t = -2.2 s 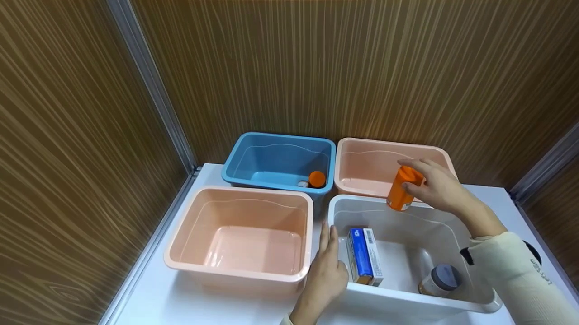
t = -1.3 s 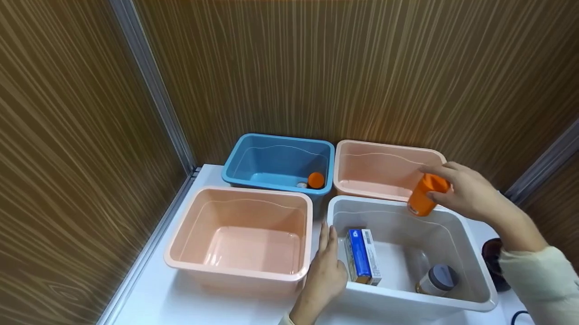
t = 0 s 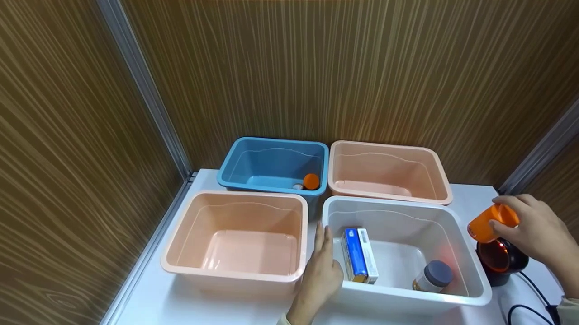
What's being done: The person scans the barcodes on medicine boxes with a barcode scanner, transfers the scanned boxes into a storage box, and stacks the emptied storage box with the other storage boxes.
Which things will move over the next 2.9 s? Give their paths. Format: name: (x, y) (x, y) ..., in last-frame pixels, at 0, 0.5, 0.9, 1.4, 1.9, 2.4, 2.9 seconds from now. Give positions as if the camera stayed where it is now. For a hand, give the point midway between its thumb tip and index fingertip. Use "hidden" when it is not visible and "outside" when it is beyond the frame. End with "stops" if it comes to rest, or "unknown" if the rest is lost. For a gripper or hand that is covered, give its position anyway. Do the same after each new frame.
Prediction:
orange plastic bottle: (492, 223) (486, 239) (484, 241) (484, 237) (476, 208) (402, 184) (350, 169)
right hand: (495, 212) (485, 229) (480, 233) (482, 226) (473, 195) (406, 172) (352, 157)

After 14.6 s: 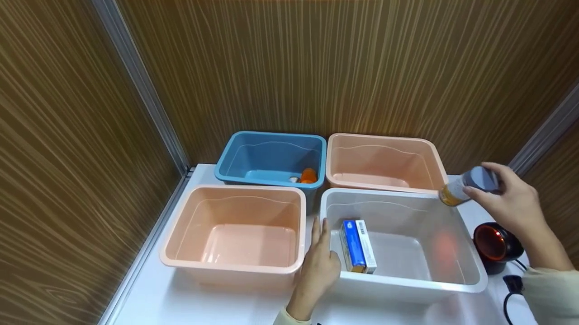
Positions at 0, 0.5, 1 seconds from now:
clear medicine bottle with grey cap: (468, 186) (409, 171) hidden
right hand: (476, 174) (415, 159) unknown

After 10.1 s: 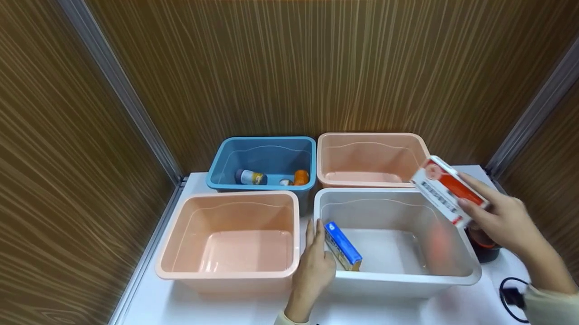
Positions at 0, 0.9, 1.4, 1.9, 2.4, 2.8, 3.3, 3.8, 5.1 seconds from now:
red and white medicine box: (450, 191) (507, 232) (489, 251) (485, 252) (493, 244) (502, 231) (483, 203) (458, 178) (405, 145)
right hand: (464, 186) (524, 227) (498, 244) (487, 251) (507, 240) (520, 227) (500, 197) (474, 173) (415, 138)

